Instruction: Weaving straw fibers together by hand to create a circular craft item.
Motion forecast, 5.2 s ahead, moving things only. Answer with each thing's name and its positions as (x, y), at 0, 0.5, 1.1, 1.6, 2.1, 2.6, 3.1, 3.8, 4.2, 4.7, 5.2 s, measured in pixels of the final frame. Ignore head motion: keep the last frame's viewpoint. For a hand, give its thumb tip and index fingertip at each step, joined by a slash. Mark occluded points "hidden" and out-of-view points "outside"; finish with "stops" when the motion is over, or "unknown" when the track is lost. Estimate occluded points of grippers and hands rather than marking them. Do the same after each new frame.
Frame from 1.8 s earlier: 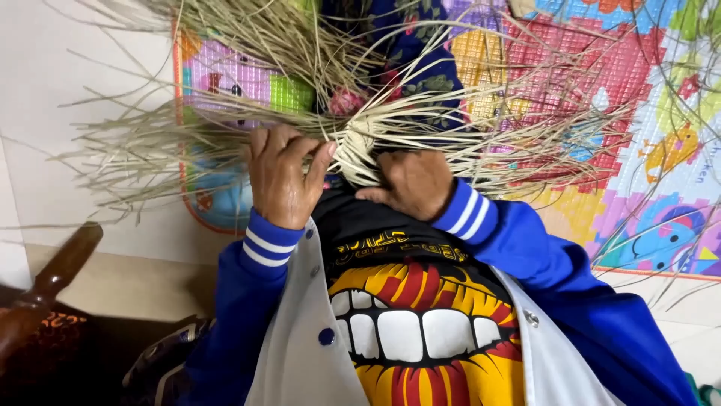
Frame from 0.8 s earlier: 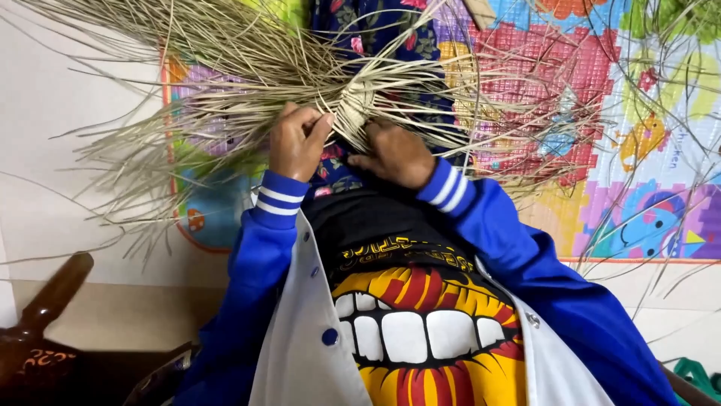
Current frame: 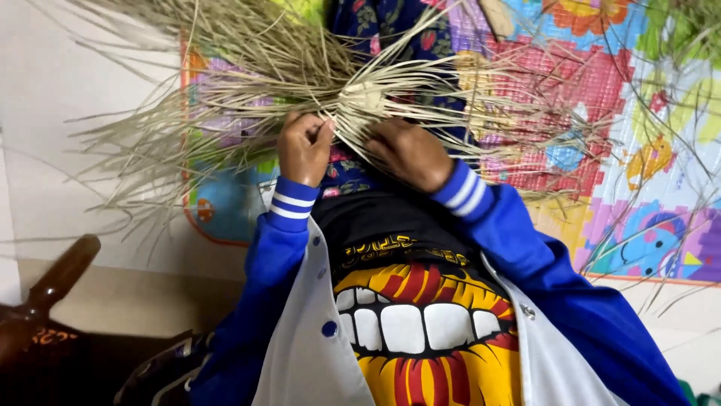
woven straw piece with long loose ends: (358, 105) (349, 100) (343, 105) (339, 108) (358, 96) (333, 120) (353, 97) (349, 126) (358, 121) stops
left hand: (333, 124)/(325, 133) (326, 133)/(328, 136) (332, 136)/(330, 137) (333, 130)/(334, 129) (344, 121)/(345, 122) (338, 140)/(332, 119) (341, 124)/(338, 114) (345, 133)/(346, 139) (346, 136)/(347, 135) (352, 142)/(350, 138) (351, 143)/(347, 140)
right hand: (368, 141)/(373, 135) (327, 130)/(321, 113) (337, 132)/(337, 124) (339, 151)/(333, 144) (354, 130)/(370, 122) (317, 137)/(328, 144) (334, 120)/(347, 111) (346, 162)/(342, 157) (357, 152)/(365, 141) (354, 149)/(363, 146) (373, 152)/(362, 146)

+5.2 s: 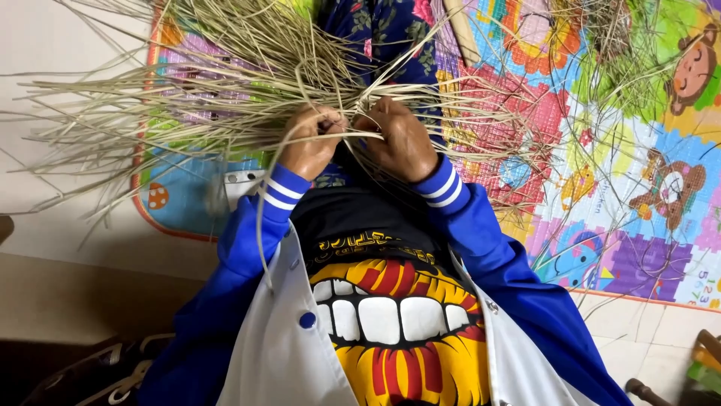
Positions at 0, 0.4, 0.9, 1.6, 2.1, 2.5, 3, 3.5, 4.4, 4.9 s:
left hand: (344, 126)/(341, 123) (348, 127)/(347, 128) (342, 127)/(335, 134) (343, 120)/(340, 128) (344, 122)/(338, 118) (346, 123)/(335, 107) (343, 100)/(340, 110) (336, 120)/(326, 125) (337, 134)/(341, 133) (342, 134)/(343, 128)
right hand: (367, 138)/(357, 130) (363, 124)/(366, 120) (481, 39)/outside (358, 135)/(353, 127) (347, 120)/(340, 112) (408, 122)/(409, 121) (362, 151)/(359, 118) (358, 137)/(351, 125) (351, 139)/(354, 141) (366, 105)/(367, 99)

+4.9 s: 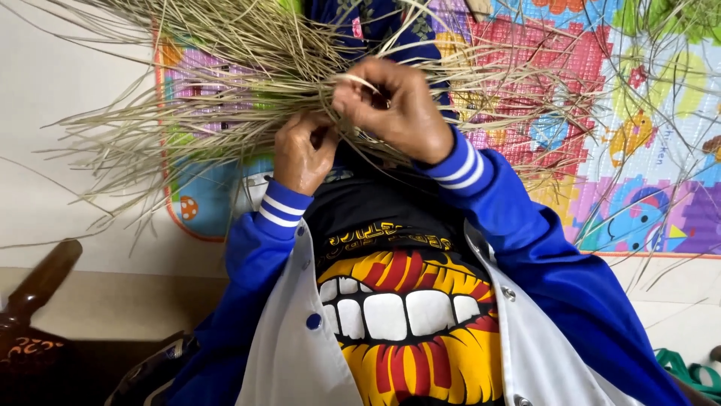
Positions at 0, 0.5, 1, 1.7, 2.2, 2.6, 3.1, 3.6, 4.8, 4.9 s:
woven straw piece with long loose ends: (349, 104) (350, 102) (347, 104) (351, 99) (349, 103) (348, 106) (353, 104) (353, 103) (350, 119) (348, 118)
left hand: (334, 131)/(333, 126) (331, 128)/(333, 130) (335, 121)/(338, 131) (342, 123)/(334, 131) (339, 120)/(331, 129) (338, 118)/(333, 122) (340, 129)/(333, 130) (337, 119)/(334, 119) (346, 118)/(332, 118) (345, 117)/(330, 109)
right hand: (335, 102)/(336, 96) (338, 134)/(345, 129) (358, 125)/(360, 126) (334, 119)/(351, 130) (348, 127)/(352, 121) (357, 140)/(350, 130) (353, 128)/(359, 129) (348, 124)/(358, 107) unknown

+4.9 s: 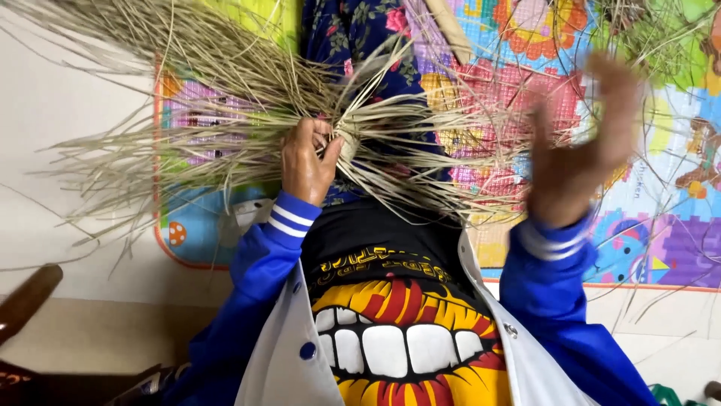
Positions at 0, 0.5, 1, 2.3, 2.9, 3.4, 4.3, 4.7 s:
woven straw piece with long loose ends: (345, 140) (344, 141) (347, 142) (341, 149) (334, 139) (328, 142) (327, 145) (329, 137)
left hand: (342, 138)/(328, 132) (295, 95)/(294, 100) (304, 157)/(305, 140) (330, 159)/(332, 169) (331, 150)/(330, 157) (327, 148)/(318, 156) (344, 186)/(339, 181) (322, 168)/(339, 142)
right hand: (524, 90)/(571, 64) (340, 173)/(356, 171) (347, 170)/(361, 173) (356, 158)/(353, 154) (334, 147)/(324, 141) (331, 156)/(331, 149) (332, 143)/(325, 138) (335, 145)/(321, 136)

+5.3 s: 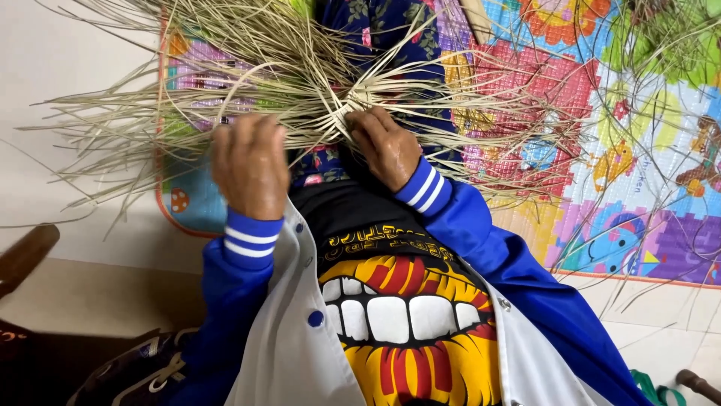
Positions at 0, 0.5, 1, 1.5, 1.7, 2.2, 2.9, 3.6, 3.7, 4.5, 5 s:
woven straw piece with long loose ends: (345, 114) (348, 112) (351, 107) (355, 120) (355, 121) (356, 116) (357, 111) (359, 106) (358, 104) (360, 105) (363, 117)
left hand: (284, 125)/(275, 120) (336, 124)/(336, 129) (338, 134)/(339, 136) (328, 142)/(328, 140) (324, 135)/(323, 138) (335, 137)/(339, 133) (340, 124)/(343, 127) (344, 123)/(340, 128) (348, 132)/(345, 122) (345, 125)/(343, 131) (346, 129)/(342, 135)
right hand: (354, 130)/(345, 116) (343, 130)/(350, 123) (343, 130)/(350, 127) (375, 117)/(381, 118) (368, 119)/(369, 116) (352, 140)/(353, 142) (352, 143)/(361, 137) (351, 131)/(352, 130) (348, 119)/(348, 122) (347, 124)/(354, 117) (357, 153)/(361, 147)

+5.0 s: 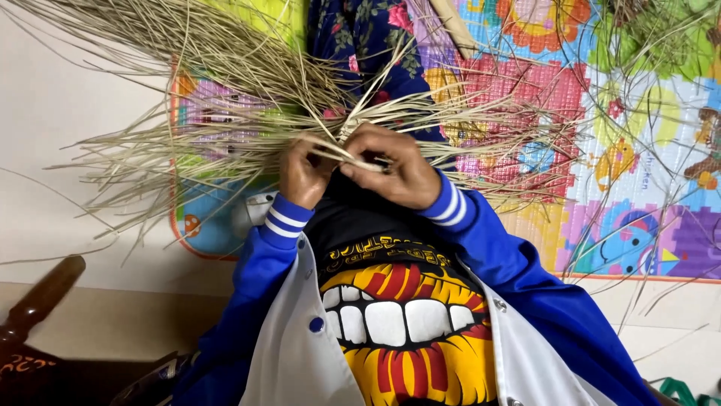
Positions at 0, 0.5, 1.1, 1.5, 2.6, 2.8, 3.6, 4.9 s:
woven straw piece with long loose ends: (345, 133) (346, 128) (338, 139) (348, 111) (352, 125) (353, 126) (350, 134) (352, 119)
left hand: (333, 146)/(330, 151) (332, 143)/(332, 149) (324, 145)/(319, 140) (331, 134)/(328, 137) (345, 135)/(330, 143) (345, 137)/(330, 148) (336, 134)/(326, 148) (349, 122)/(335, 132)
right hand: (339, 167)/(342, 160) (345, 157)/(362, 156) (339, 119)/(336, 121) (339, 140)/(345, 115) (354, 152)/(368, 145) (355, 155)/(370, 150) (360, 158)/(368, 153) (362, 139)/(368, 117)

